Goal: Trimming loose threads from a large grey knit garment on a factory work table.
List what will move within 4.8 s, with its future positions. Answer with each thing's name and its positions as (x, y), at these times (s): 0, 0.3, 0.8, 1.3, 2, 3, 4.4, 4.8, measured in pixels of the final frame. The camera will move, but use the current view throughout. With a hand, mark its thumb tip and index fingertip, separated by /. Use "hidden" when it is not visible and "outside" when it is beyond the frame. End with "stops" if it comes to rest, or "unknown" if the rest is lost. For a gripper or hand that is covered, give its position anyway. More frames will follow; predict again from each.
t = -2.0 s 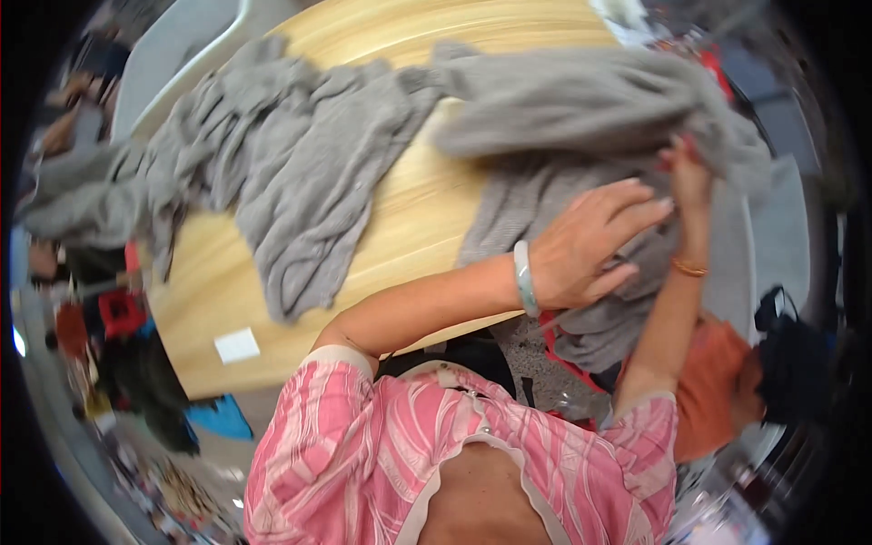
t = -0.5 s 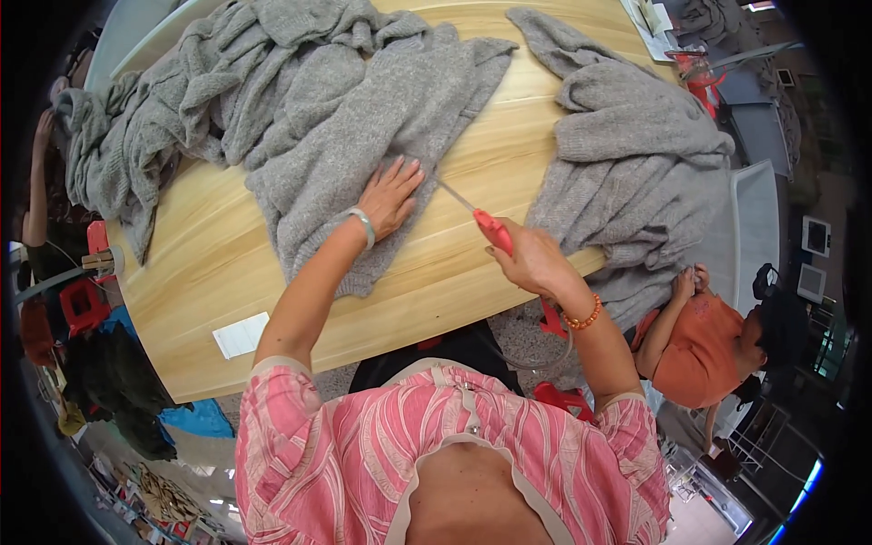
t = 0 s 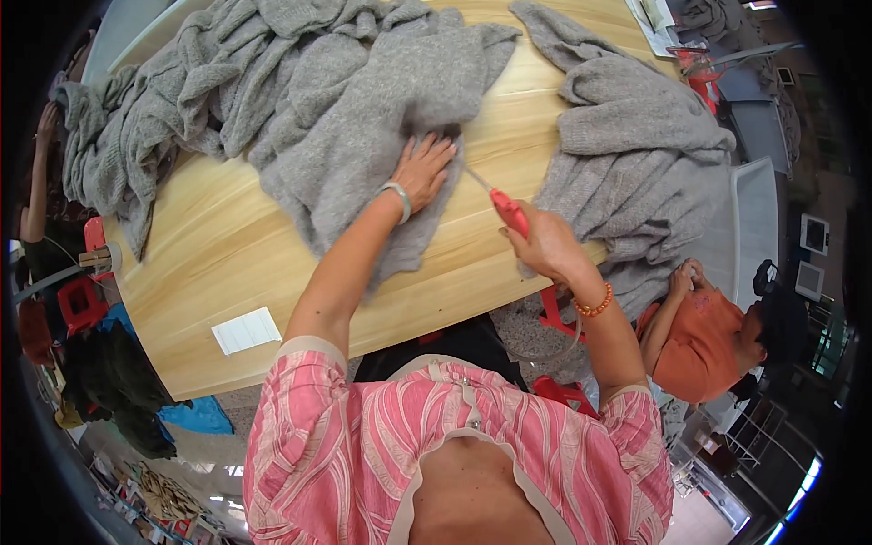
red air blow gun: (508, 211) (520, 237) (508, 236) (537, 238) (509, 236) (532, 227) (543, 218) (538, 217)
grey knit cardigan: (375, 136) (383, 133) (395, 128) (404, 123) (381, 121) (343, 118) (425, 118) (420, 119)
left hand: (440, 174)/(451, 147) (430, 206)/(439, 175) (413, 183)/(428, 165) (402, 225)/(397, 191) (418, 194)/(421, 186) (354, 186)/(355, 154) (450, 150)/(452, 145) (472, 151)/(473, 149)
right hand: (506, 233)/(514, 213) (521, 258)/(526, 239) (515, 257)/(515, 236) (542, 256)/(543, 240) (519, 250)/(518, 238) (541, 243)/(537, 222) (551, 233)/(549, 217) (552, 231)/(553, 221)

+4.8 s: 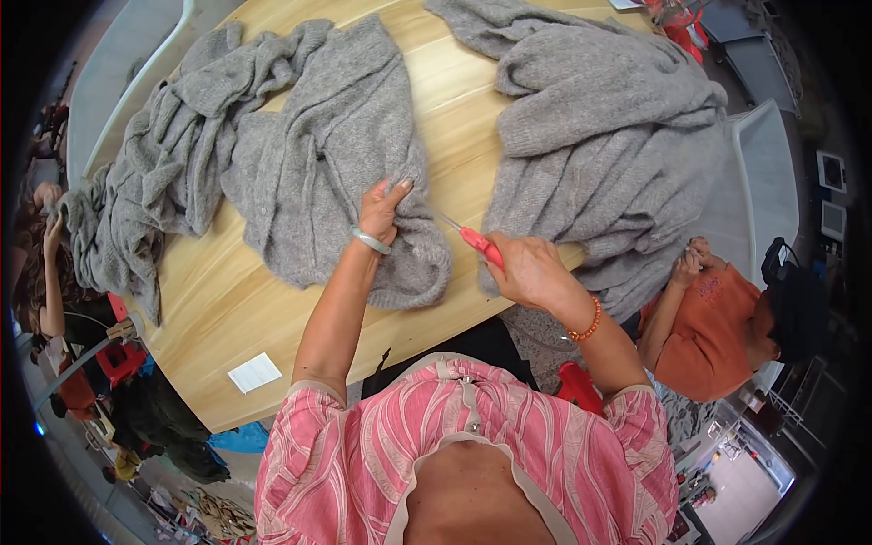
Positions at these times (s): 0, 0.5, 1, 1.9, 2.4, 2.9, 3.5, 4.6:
red air blow gun: (478, 244) (483, 263) (470, 309) (473, 259) (487, 216) (552, 217) (500, 229) (412, 243)
grey knit cardigan: (341, 170) (342, 180) (340, 177) (347, 169) (190, 183) (169, 195) stops
grey knit cardigan: hidden (421, 15) (421, 15) (421, 15) (421, 15) outside (345, 157) (336, 197)
left hand: (408, 181)/(411, 177) (398, 181)/(405, 173) (399, 242)/(394, 222) (307, 228)/(283, 199) (132, 176)/(111, 146) (438, 91)/(448, 75) (320, 321)/(318, 315) (428, 253)/(423, 223)
right hand: (494, 257)/(497, 243) (496, 281)/(497, 263) (481, 321)/(486, 310) (478, 277)/(478, 257) (494, 233)/(496, 218) (549, 232)/(552, 215) (504, 247)/(503, 226) (426, 261)/(428, 244)

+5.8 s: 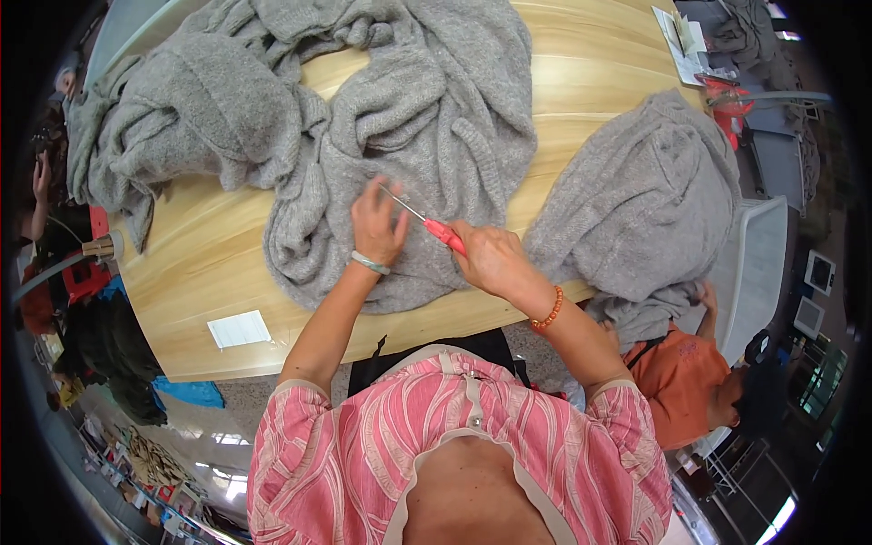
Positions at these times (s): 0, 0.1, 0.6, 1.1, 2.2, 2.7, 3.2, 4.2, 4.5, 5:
red air blow gun: (441, 233) (447, 239) (489, 269) (537, 241) (511, 265) (484, 276) (488, 259) (477, 169) (487, 256) (490, 248)
grey knit cardigan: (409, 163) (403, 160) (418, 153) (415, 151) (410, 174) (406, 184) (409, 173) (415, 161) (406, 161) (401, 168)
left hand: (410, 217)/(399, 183) (405, 205)/(385, 170) (431, 193)/(420, 157) (453, 117)/(448, 117) (432, 248)/(421, 221) (446, 256)/(454, 236) (446, 238)/(448, 213) (441, 197)/(442, 171) stops
right hand: (457, 248)/(459, 235) (463, 254)/(465, 241) (503, 281)/(501, 263) (548, 255)/(548, 232) (524, 277)/(519, 260) (501, 289)/(505, 277) (502, 274)/(504, 262) (490, 191)/(495, 181) (499, 269)/(506, 260) (496, 270)/(505, 257)

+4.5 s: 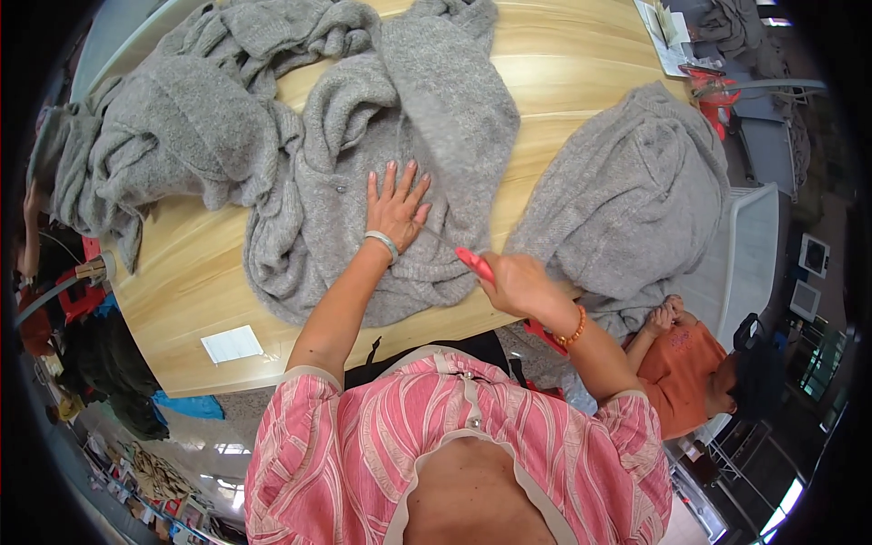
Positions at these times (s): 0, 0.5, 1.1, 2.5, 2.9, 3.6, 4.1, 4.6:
red air blow gun: (473, 262) (475, 253) (284, 284) (211, 299) stops
grey knit cardigan: (388, 170) (384, 177) (374, 191) (370, 182) (360, 189) (410, 224) (432, 213) (437, 201)
left hand: (425, 205)/(426, 179) (425, 201)/(426, 174) (377, 347)/(376, 322) (312, 233)/(315, 215) (340, 266)/(334, 233) (343, 264)/(348, 244) (364, 260)/(359, 241) (339, 243)/(346, 243)
right hand: (484, 275)/(491, 266) (480, 276)/(490, 263) (289, 326)/(284, 290) (432, 251)/(434, 237) (367, 250)/(360, 237) (494, 164)/(492, 152) (468, 191)/(464, 168) (385, 234)/(381, 234)

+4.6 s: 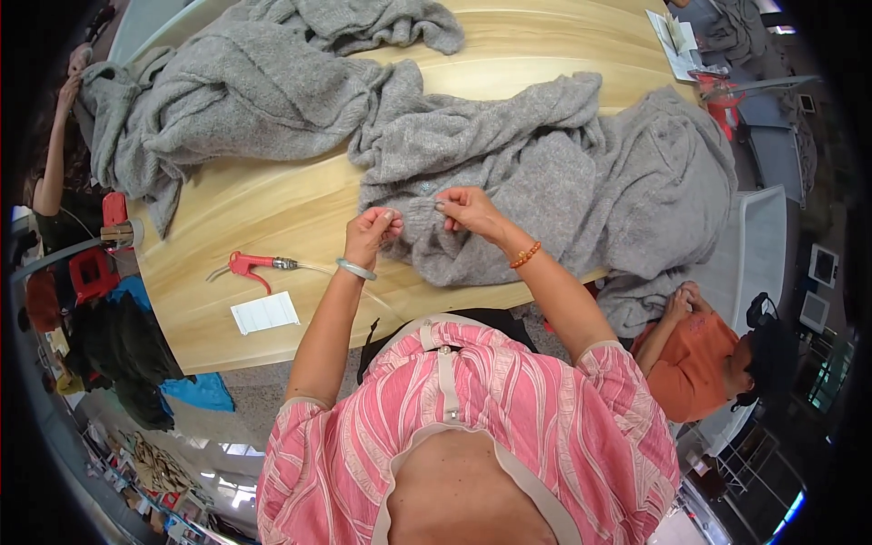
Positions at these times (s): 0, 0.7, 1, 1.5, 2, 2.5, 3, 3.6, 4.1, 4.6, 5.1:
grey knit cardigan: (484, 177) (489, 165) (489, 179) (484, 163) (490, 171) (492, 174) (496, 180) (489, 179) (486, 197) (490, 191) (478, 191)
left hand: (391, 211)/(396, 212) (415, 206)/(412, 205) (417, 225)/(415, 224) (438, 229)/(443, 222) (448, 229)/(440, 209) (424, 223)/(438, 215) (419, 236)/(436, 219) (437, 257)/(441, 251) (424, 246)/(422, 244) (425, 192)/(424, 185) (411, 212)/(410, 205)
right hand: (435, 205)/(430, 206) (430, 203)/(430, 199) (430, 222)/(430, 209) (458, 217)/(451, 201) (460, 224)/(456, 213) (450, 220)/(441, 227) (446, 225)/(440, 226) (445, 258)/(439, 247) (440, 249)/(440, 244) (449, 237)/(450, 224) (441, 232)/(442, 224)

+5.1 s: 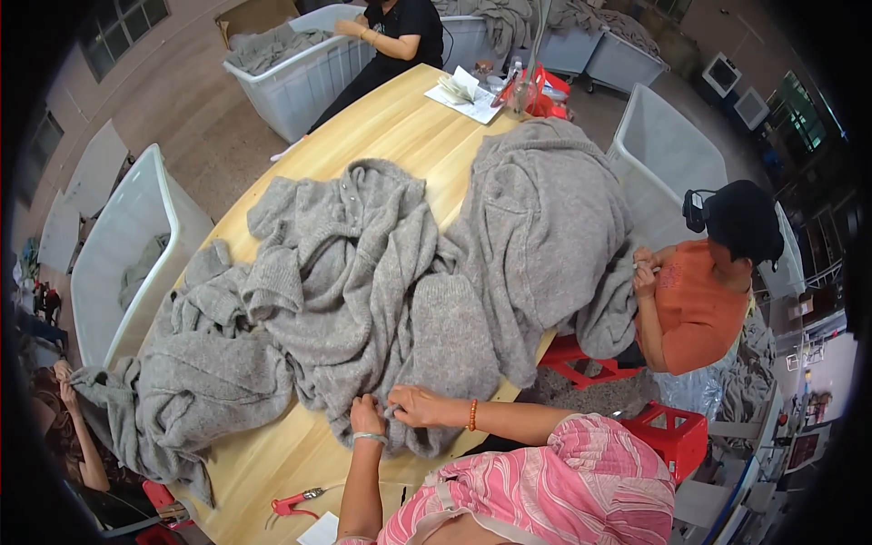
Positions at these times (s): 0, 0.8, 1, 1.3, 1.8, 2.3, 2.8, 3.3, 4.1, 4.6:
grey knit cardigan: (409, 361) (419, 347) (410, 364) (411, 370) (406, 375) (396, 378) (412, 373) stops
left hand: (378, 407)/(374, 403) (366, 415)/(371, 415) (383, 410)/(388, 405) (393, 413)/(396, 410) (397, 423)/(397, 412) (379, 435)/(384, 431) (384, 431)/(387, 427) (383, 430)/(386, 425) (391, 440)/(391, 436) (389, 432)/(377, 420)
right hand: (398, 413)/(396, 406) (381, 421)/(371, 414) (396, 419)/(386, 411) (405, 425)/(394, 418) (401, 414)/(392, 409) (391, 432)/(384, 423) (400, 428)/(393, 420) (400, 422)/(394, 419) (393, 437)/(403, 436) (407, 425)/(409, 427)

